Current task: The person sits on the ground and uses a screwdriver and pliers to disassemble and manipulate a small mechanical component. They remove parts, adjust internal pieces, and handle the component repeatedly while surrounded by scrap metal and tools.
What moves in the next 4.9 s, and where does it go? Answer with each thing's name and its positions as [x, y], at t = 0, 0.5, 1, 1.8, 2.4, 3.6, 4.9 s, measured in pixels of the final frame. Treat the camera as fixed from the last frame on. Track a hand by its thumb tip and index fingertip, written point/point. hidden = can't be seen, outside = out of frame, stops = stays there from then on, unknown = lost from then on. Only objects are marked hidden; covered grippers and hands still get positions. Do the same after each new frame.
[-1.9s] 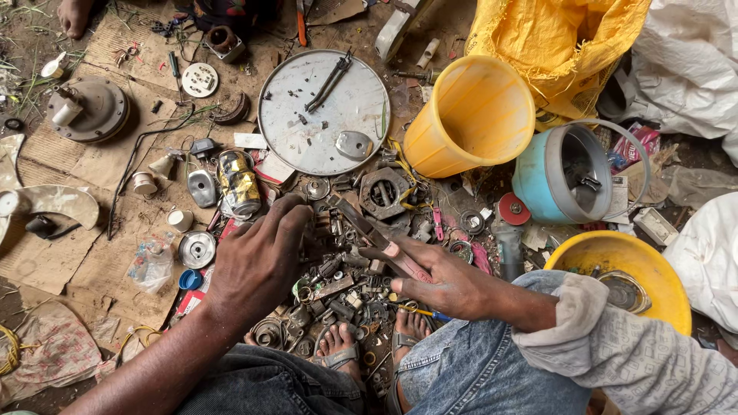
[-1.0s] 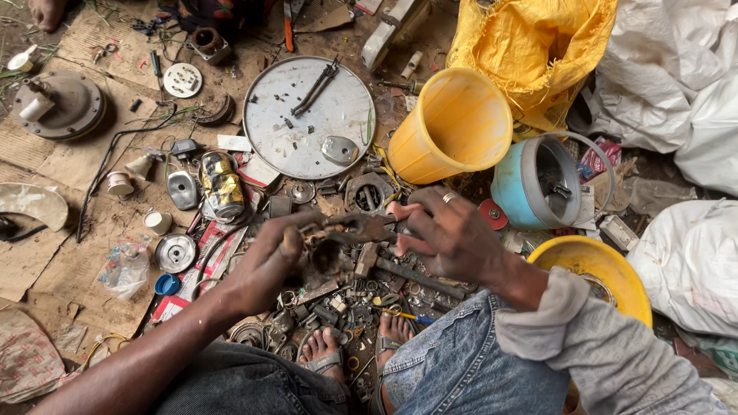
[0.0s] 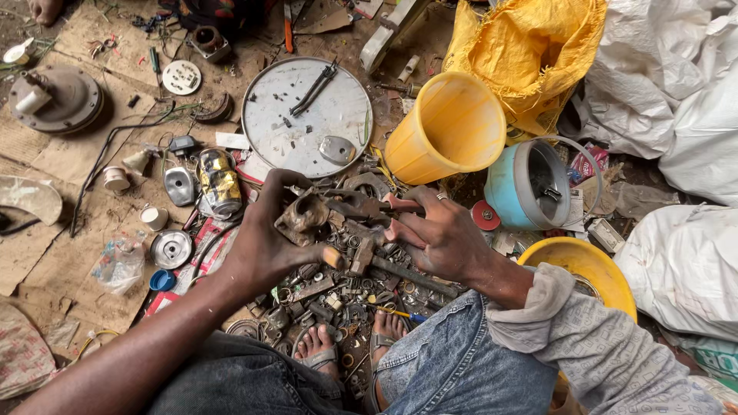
rusty metal motor assembly: [303, 218] [307, 261] [310, 219] [292, 214] [304, 221] [305, 250] [310, 209]
pliers with pink handles: [375, 212] [376, 245] [367, 226] [375, 236] [376, 234] [383, 274] [391, 217]
left hand: [335, 266]/[308, 191] [285, 216]/[358, 249] [332, 249]/[300, 196] [329, 247]/[290, 189] [322, 264]/[290, 190] [318, 285]/[310, 210] [332, 247]/[307, 180]
right hand: [401, 233]/[397, 223] [401, 262]/[405, 242] [400, 250]/[393, 243] [384, 275]/[360, 253] [392, 267]/[393, 248] [406, 298]/[410, 297] [409, 244]/[406, 213]

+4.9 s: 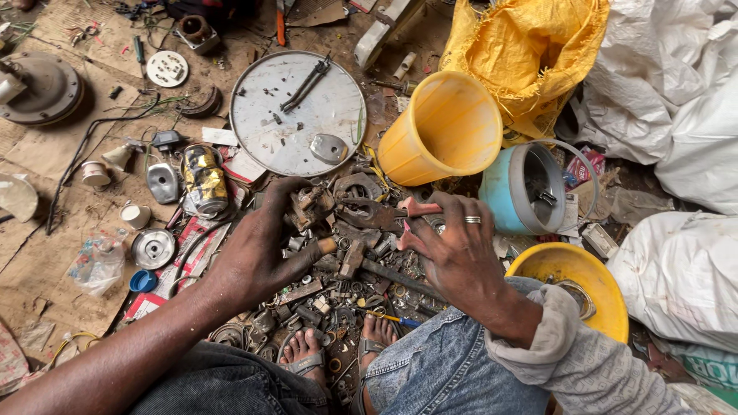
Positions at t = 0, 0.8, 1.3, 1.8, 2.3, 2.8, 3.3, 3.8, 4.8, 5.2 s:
rusty metal motor assembly: [307, 209] [296, 212] [315, 250] [314, 270] [313, 263] [313, 243] [313, 232] [304, 219] [315, 245] [313, 219]
pliers with pink handles: [390, 218] [403, 213] [380, 255] [376, 275] [374, 262] [376, 243] [385, 187] [394, 223] [388, 234] [391, 228]
left hand: [329, 248]/[305, 178] [326, 256]/[307, 196] [328, 287]/[318, 220] [329, 303]/[320, 242] [324, 295]/[314, 250] [332, 270]/[306, 215] [336, 257]/[302, 197] [332, 269]/[319, 200] [332, 289]/[335, 185] [311, 238]/[313, 177]
right hand: [407, 246]/[405, 214] [433, 233]/[419, 198] [412, 265]/[415, 245] [405, 291]/[394, 276] [398, 279]/[394, 270] [400, 259]/[415, 250] [402, 213]/[395, 202] [417, 238]/[415, 211] [410, 248]/[409, 213] [412, 249]/[414, 227]

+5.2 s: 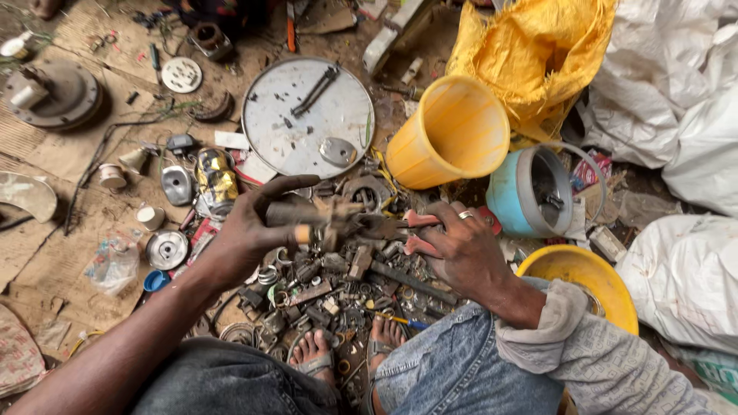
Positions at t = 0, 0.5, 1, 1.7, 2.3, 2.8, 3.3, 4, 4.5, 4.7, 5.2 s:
rusty metal motor assembly: [317, 219] [328, 256] [332, 250] [291, 210] [296, 213] [290, 202] [283, 201] [305, 204] [300, 181] [334, 185] [370, 170]
pliers with pink handles: [394, 228] [392, 235] [405, 225] [398, 233] [372, 254] [363, 252] [364, 245] [391, 228] [433, 235] [389, 289] [415, 291]
angle grinder with red disc: [489, 221] [489, 221] [489, 221] [489, 221] [489, 221] [489, 221] [489, 221] [489, 221] [489, 221] [489, 221] [450, 165]
left hand: [315, 236]/[318, 179] [333, 269]/[360, 225] [345, 270]/[339, 229] [298, 193]/[319, 199] [293, 186]/[324, 204] [274, 161]/[312, 189] [276, 165]/[307, 177] [277, 198]/[305, 179] [306, 173]/[298, 181] [329, 168]/[333, 175] [375, 176]/[362, 162]
right hand: [415, 250]/[417, 227] [410, 259]/[405, 249] [418, 253]/[421, 232] [416, 261]/[427, 252] [383, 290]/[371, 270] [367, 289]/[372, 271] [373, 287]/[368, 257] [396, 266]/[371, 248] [441, 233]/[434, 235] [406, 304]/[400, 293] [460, 248]/[471, 237]

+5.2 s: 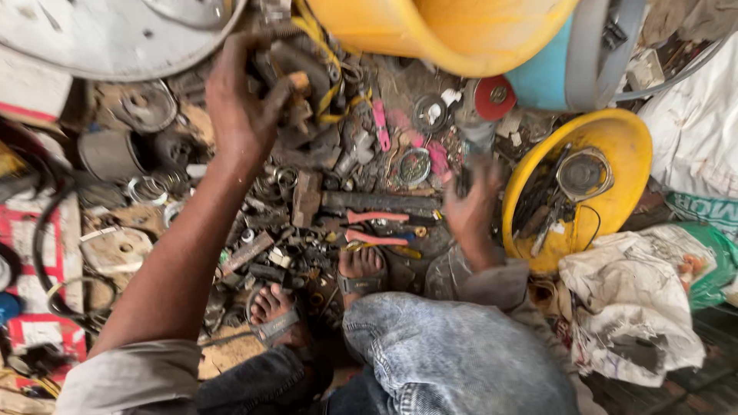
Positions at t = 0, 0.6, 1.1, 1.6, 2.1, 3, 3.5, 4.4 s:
rusty metal motor assembly: [283, 90] [279, 116] [279, 116] [279, 116] [279, 116] [291, 130] [289, 134] [285, 140]
angle grinder with red disc: [477, 144] [468, 168] [584, 277] [630, 279] [539, 279] [394, 196] [380, 190] [380, 189]
left hand: [297, 86]/[262, 49] [267, 115]/[238, 94] [462, 342]/[454, 243] [463, 329]/[478, 250] [323, 198]/[264, 132] [321, 160]/[272, 73] stops
right hand: [448, 177]/[466, 161] [451, 201]/[465, 182] [507, 297]/[528, 212] [575, 277]/[548, 211] [498, 279]/[523, 225] [402, 222]/[418, 168] [396, 217]/[414, 158] [396, 217]/[417, 149]

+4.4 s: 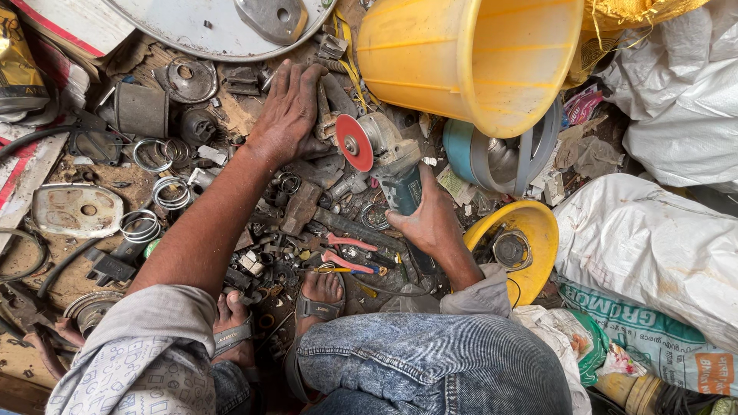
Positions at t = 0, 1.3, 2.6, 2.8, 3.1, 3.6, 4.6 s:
rusty metal motor assembly: [324, 118] [322, 117] [322, 114] [321, 114] [321, 113] [327, 113] [323, 98]
angle grinder with red disc: [399, 181] [398, 179] [397, 176] [397, 176] [397, 176] [424, 190] [417, 204]
left hand: [331, 148]/[322, 61] [328, 145]/[320, 66] [328, 145]/[318, 64] [333, 142]/[318, 62] [334, 127]/[319, 59] [329, 162]/[321, 56] [324, 57]/[300, 76]
right hand: [390, 214]/[419, 162] [388, 212]/[419, 157] [388, 210]/[414, 162] [387, 209]/[416, 161] [387, 210]/[413, 161] [408, 221]/[431, 177] [404, 236]/[428, 189]

